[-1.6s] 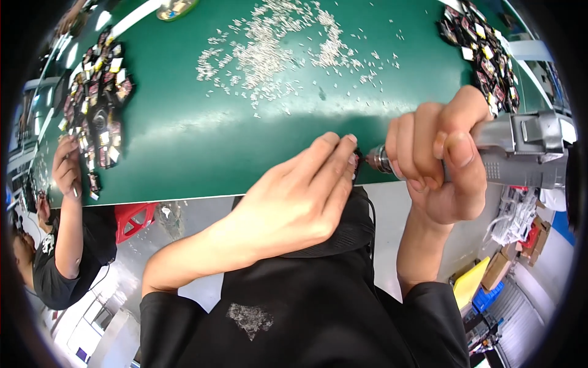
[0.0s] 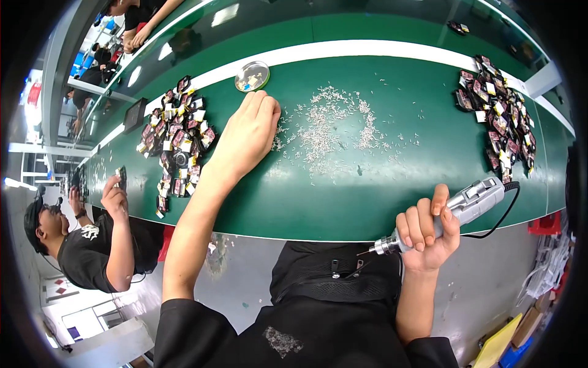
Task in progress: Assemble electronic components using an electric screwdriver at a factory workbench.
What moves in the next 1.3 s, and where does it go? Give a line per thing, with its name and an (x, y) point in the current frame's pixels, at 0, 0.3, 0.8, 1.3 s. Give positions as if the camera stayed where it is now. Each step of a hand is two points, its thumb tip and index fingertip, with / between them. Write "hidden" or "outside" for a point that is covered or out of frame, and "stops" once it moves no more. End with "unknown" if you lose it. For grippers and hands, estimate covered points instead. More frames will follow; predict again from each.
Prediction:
left hand: (275, 114)/(273, 110) (262, 111)/(259, 108) (283, 161)/(277, 150) (313, 200)/(315, 193)

